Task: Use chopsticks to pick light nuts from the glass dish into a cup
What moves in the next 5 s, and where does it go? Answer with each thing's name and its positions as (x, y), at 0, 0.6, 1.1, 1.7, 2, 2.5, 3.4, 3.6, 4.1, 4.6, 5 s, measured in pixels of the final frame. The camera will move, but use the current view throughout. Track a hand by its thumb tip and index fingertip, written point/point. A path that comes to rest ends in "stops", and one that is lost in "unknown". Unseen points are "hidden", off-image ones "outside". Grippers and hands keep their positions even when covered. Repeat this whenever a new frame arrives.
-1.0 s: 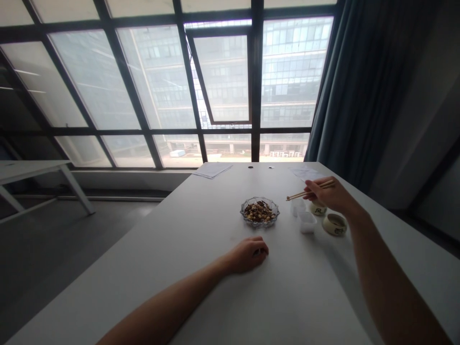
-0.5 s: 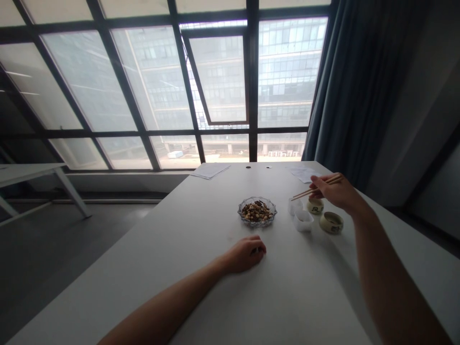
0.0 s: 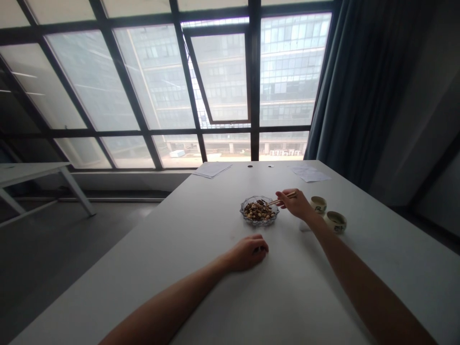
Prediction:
pair of wooden chopsticks: (282, 199) (289, 193) (324, 195) (292, 193) (277, 200) (280, 199) (325, 197) (324, 197) (292, 191) (278, 203) (277, 205)
right hand: (274, 193)/(278, 201) (282, 185)/(284, 194) (312, 184)/(318, 193) (284, 185)/(286, 194) (270, 194)/(272, 202) (275, 188)/(276, 198) (311, 188)/(317, 193) (311, 187)/(318, 191) (286, 183)/(286, 191) (270, 197)/(273, 204) (270, 197)/(274, 205)

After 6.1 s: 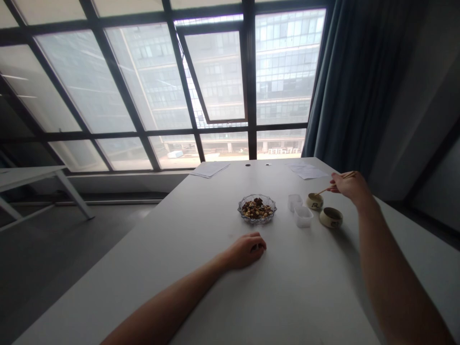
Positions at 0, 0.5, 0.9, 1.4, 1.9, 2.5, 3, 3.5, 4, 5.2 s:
pair of wooden chopsticks: (335, 184) (312, 177) (277, 195) (272, 202) (303, 186) (318, 192) (292, 190) (269, 205) (272, 199) (297, 190)
right hand: (328, 176)/(330, 181) (306, 167)/(306, 174) (271, 187)/(272, 196) (264, 191)/(267, 202) (296, 173)/(297, 185) (307, 181)/(312, 189) (282, 182)/(285, 191) (260, 199)/(265, 210) (265, 192)/(268, 203) (286, 184)/(291, 194)

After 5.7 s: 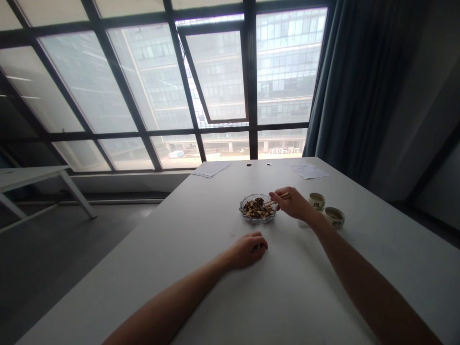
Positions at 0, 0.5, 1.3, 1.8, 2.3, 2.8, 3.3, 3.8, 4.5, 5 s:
pair of wooden chopsticks: (277, 199) (272, 204) (283, 196) (274, 203) (290, 193) (325, 194) (290, 194) (274, 203) (302, 186) (335, 186)
right hand: (268, 195)/(274, 205) (263, 200)/(271, 211) (274, 189)/(279, 200) (267, 201)/(275, 210) (280, 187)/(284, 197) (310, 188)/(316, 197) (282, 187)/(286, 197) (266, 199)/(271, 208) (294, 177)/(296, 186) (328, 176)/(329, 183)

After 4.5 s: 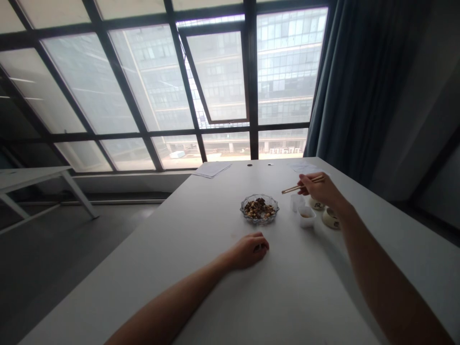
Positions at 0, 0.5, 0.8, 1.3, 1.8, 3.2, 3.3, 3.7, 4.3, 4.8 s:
pair of wooden chopsticks: (303, 185) (337, 185) (324, 181) (286, 201) (282, 202) stops
right hand: (296, 176)/(298, 185) (330, 176)/(331, 182) (316, 173)/(318, 180) (275, 194)/(280, 203) (272, 197)/(277, 206) (270, 196)/(276, 205) (270, 196)/(275, 206) (272, 195)/(276, 203) (273, 195)/(277, 202) (271, 199)/(276, 205)

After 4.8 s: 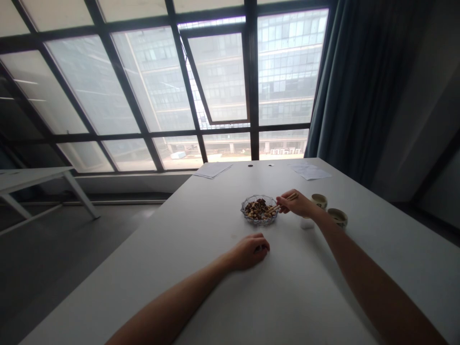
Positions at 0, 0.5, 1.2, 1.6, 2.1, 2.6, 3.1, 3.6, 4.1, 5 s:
pair of wooden chopsticks: (282, 203) (282, 202) (338, 185) (328, 180) (288, 200) (284, 203) (284, 202) (283, 203) (280, 204) (308, 185)
right hand: (272, 200)/(276, 206) (271, 197)/(276, 204) (329, 177)/(332, 183) (320, 172)/(321, 179) (278, 194)/(281, 201) (273, 197)/(279, 204) (274, 198)/(278, 204) (272, 198)/(277, 205) (268, 201)/(274, 208) (298, 179)/(301, 186)

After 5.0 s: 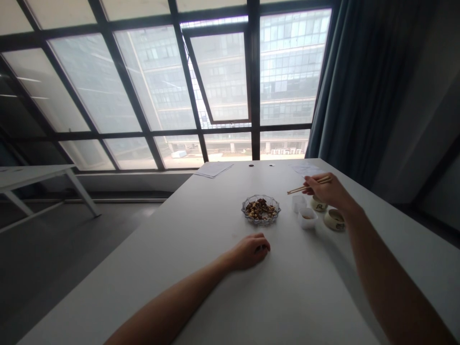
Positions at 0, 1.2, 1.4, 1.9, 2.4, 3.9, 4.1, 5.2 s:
pair of wooden chopsticks: (310, 185) (282, 201) (280, 203) (285, 198) (318, 198) (293, 194) (323, 189) (282, 202)
right hand: (300, 179)/(302, 186) (275, 195)/(280, 204) (274, 199)/(279, 206) (276, 193)/(281, 202) (302, 190)/(309, 200) (283, 189)/(288, 199) (310, 181)/(313, 190) (273, 195)/(278, 203)

